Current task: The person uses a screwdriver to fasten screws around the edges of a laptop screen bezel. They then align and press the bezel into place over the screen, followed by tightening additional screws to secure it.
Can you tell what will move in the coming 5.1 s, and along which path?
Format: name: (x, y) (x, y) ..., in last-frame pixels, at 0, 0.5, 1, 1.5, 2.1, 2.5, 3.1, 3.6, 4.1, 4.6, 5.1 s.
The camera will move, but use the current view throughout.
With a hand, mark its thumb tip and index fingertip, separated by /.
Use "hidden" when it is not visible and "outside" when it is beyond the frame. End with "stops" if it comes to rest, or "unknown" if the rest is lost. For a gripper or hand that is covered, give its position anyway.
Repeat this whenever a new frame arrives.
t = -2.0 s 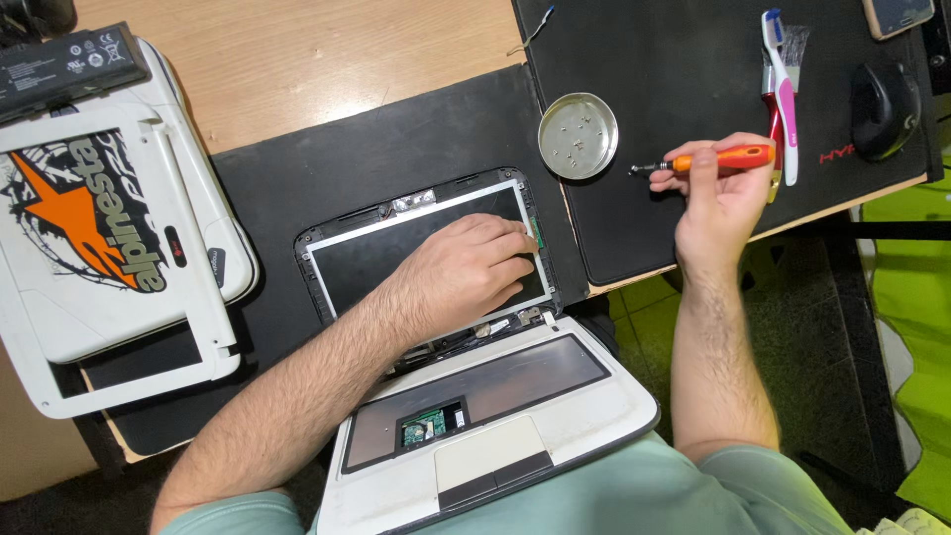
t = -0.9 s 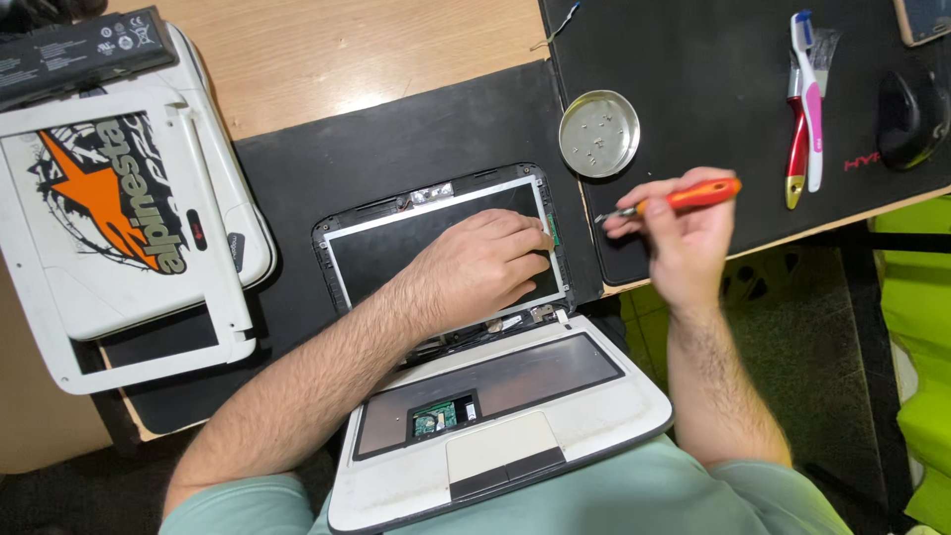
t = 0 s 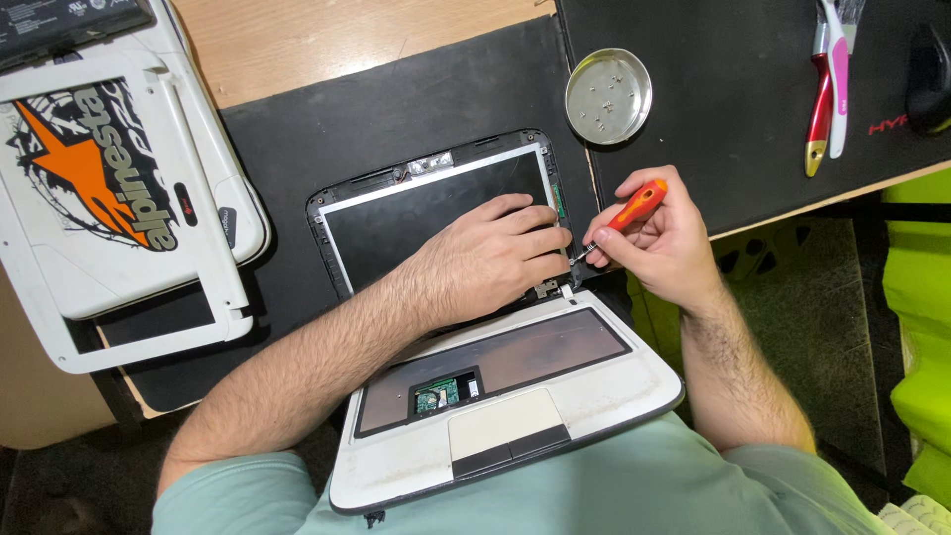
orange and red screwdriver: (624, 218) (623, 215) (634, 219) (635, 229) (629, 244) (615, 251) (592, 263) hidden hidden hidden (657, 254)
left hand: (552, 269)/(554, 263) (546, 265)/(561, 266) (550, 262)/(564, 261) (550, 269)/(561, 267) (545, 267)/(561, 264) (545, 269)/(572, 271) (546, 267)/(569, 271) (540, 266)/(561, 268) (542, 265)/(561, 268) (546, 267)/(562, 269) (541, 270)/(571, 266)
right hand: (597, 234)/(619, 193) (596, 234)/(617, 190) (610, 233)/(634, 195) (605, 241)/(633, 206) (593, 254)/(624, 232) (592, 280)/(603, 268) (660, 272)/(613, 267) (590, 273)/(640, 283) (652, 268)/(622, 276) (615, 273)/(625, 281) (643, 264)/(648, 249)

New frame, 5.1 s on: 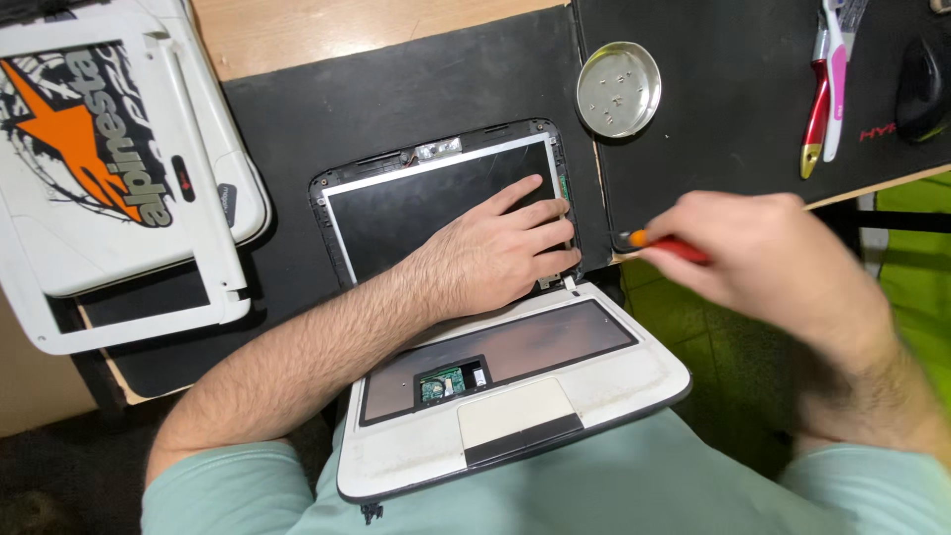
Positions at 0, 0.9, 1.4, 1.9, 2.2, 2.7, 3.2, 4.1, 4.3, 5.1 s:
orange and red screwdriver: (663, 245) (738, 148) (635, 131) (616, 124) (618, 122) (621, 126) (626, 127) (631, 131) (628, 133) (622, 129)
left hand: (545, 260)/(575, 256) (538, 236)/(528, 153) (547, 230)/(536, 162) (541, 219)/(535, 157) (542, 216)/(536, 155) (543, 210)/(539, 151) (545, 198)/(539, 147) (541, 147)/(540, 142) (540, 146)/(542, 138) (528, 155)/(532, 153)
right hand: (648, 255)/(654, 240) (731, 130)/(725, 139) (609, 125)/(651, 106) (592, 117)/(634, 94) (594, 117)/(635, 94) (594, 121)/(635, 97) (602, 121)/(646, 98) (609, 127)/(659, 100) (607, 128)/(655, 103) (601, 123)/(645, 101)

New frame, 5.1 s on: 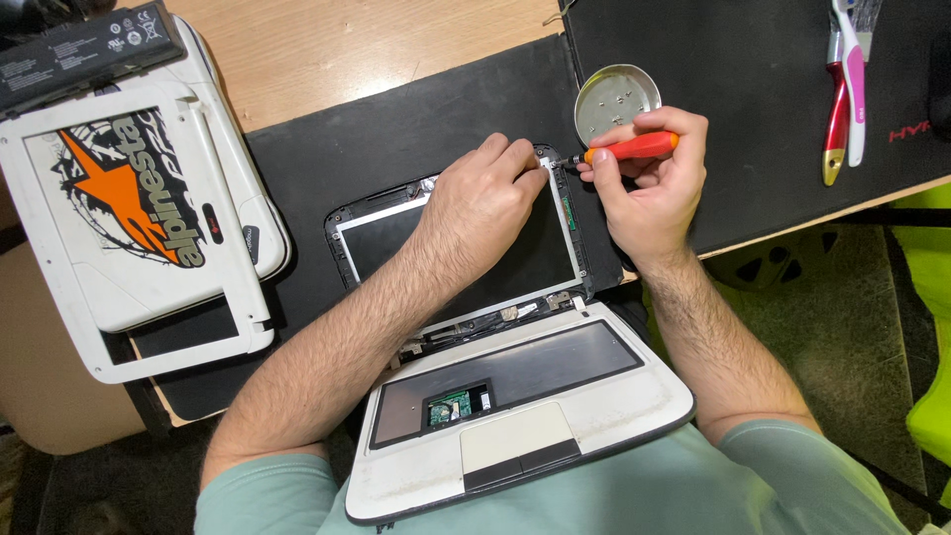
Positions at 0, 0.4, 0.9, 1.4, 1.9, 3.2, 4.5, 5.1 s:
orange and red screwdriver: (621, 150) (621, 151) (621, 147) (620, 154) (579, 152) (559, 158) (560, 159) (566, 155)
left hand: (532, 179)/(536, 177) (529, 178)/(539, 174) (536, 175)/(541, 174) (544, 177)/(542, 172) (540, 179)/(534, 179) (529, 175)/(528, 190) stops
right hand: (599, 146)/(641, 121) (600, 145)/(640, 122) (599, 140)/(640, 118) (595, 148)/(631, 127) (577, 165)/(575, 145) (557, 143)/(610, 141) (563, 150)/(595, 147) (567, 154)/(600, 151)

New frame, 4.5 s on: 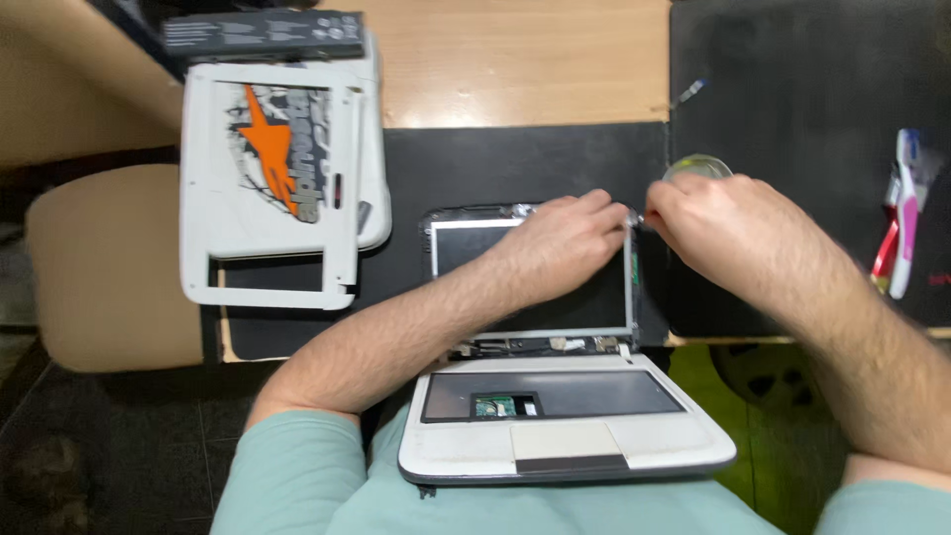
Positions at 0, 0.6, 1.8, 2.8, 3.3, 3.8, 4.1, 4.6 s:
orange and red screwdriver: (645, 221) (650, 220) (784, 246) (521, 214) (526, 222) (524, 241) (524, 240) (493, 255)
left hand: (607, 246)/(605, 247) (603, 235)/(604, 242) (511, 295)/(528, 283) (479, 271)/(478, 257) (477, 267)/(478, 264) (478, 266)/(478, 266) (481, 269)/(473, 253) (417, 340)/(421, 340)
right hand: (650, 214)/(678, 219) (651, 219)/(681, 224) (777, 232)/(797, 236) (504, 228)/(520, 185) (509, 235)/(529, 194) (498, 256)/(522, 219) (500, 254)/(522, 216) (480, 271)/(489, 229)

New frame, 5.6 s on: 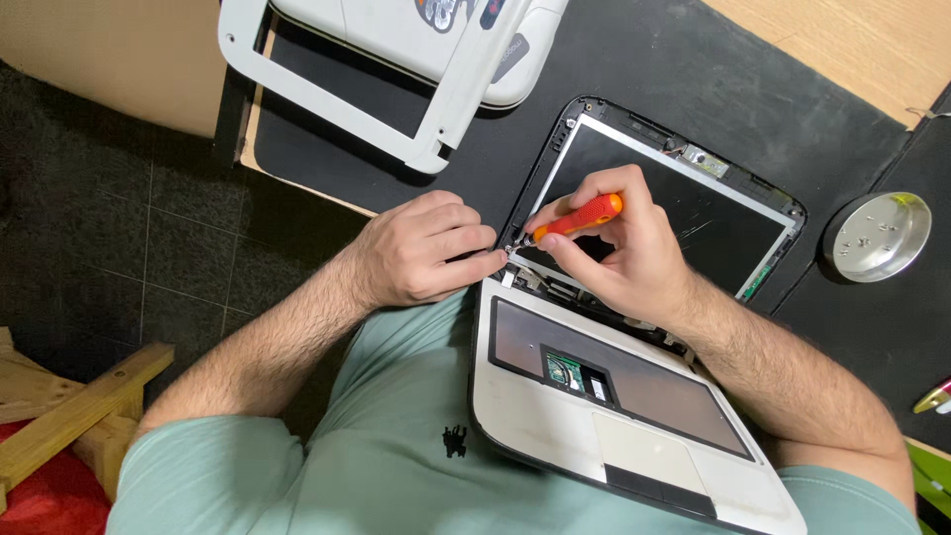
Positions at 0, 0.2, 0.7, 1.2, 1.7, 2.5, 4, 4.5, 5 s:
orange and red screwdriver: (569, 223) (571, 223) (567, 243) hidden hidden hidden hidden hidden hidden
left hand: (491, 259)/(501, 259) (493, 259)/(504, 259) (490, 272)/(504, 257) (490, 280)/(492, 260) (496, 277)/(488, 259) (496, 267)/(479, 255) (490, 265)/(480, 257) (489, 271)/(486, 259) (494, 274)/(482, 259)
right hand: (544, 238)/(572, 200) (543, 239)/(571, 202) (538, 250)/(564, 229) (523, 266)/(527, 262) (525, 287)/(524, 268) (520, 278)/(500, 268) (535, 272)/(532, 264) (543, 266)/(546, 257) (536, 267)/(528, 255)

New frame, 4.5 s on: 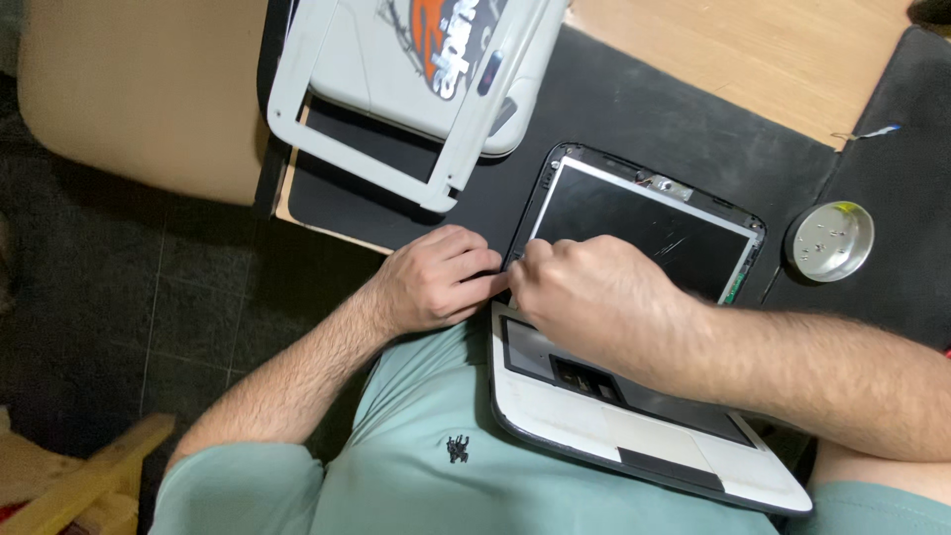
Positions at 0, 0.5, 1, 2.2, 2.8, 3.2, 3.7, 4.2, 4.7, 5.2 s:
orange and red screwdriver: hidden hidden hidden (707, 297) (834, 311) (847, 318) stops
white plastic screen bezel: (401, 56) (401, 56) (401, 56) (401, 56) (401, 56) (406, 29) (457, 56) (644, 208) (664, 217) (643, 245)
left hand: (499, 290)/(494, 283) (503, 294)/(491, 284) (500, 293)/(489, 282) (512, 290)/(524, 281) (513, 283)/(512, 278) (473, 200)/(414, 163) (467, 254)/(422, 239) (547, 312)/(520, 263) (522, 267)/(515, 177) (498, 277)/(502, 246)
right hand: (545, 283)/(546, 276) (539, 285)/(531, 275) (535, 292)/(519, 284) (699, 303)/(700, 303) (835, 311)/(842, 309) (755, 311)/(741, 301) (763, 300)/(752, 298) (748, 310)/(761, 268) (735, 317)/(763, 281) (706, 349)/(747, 307)

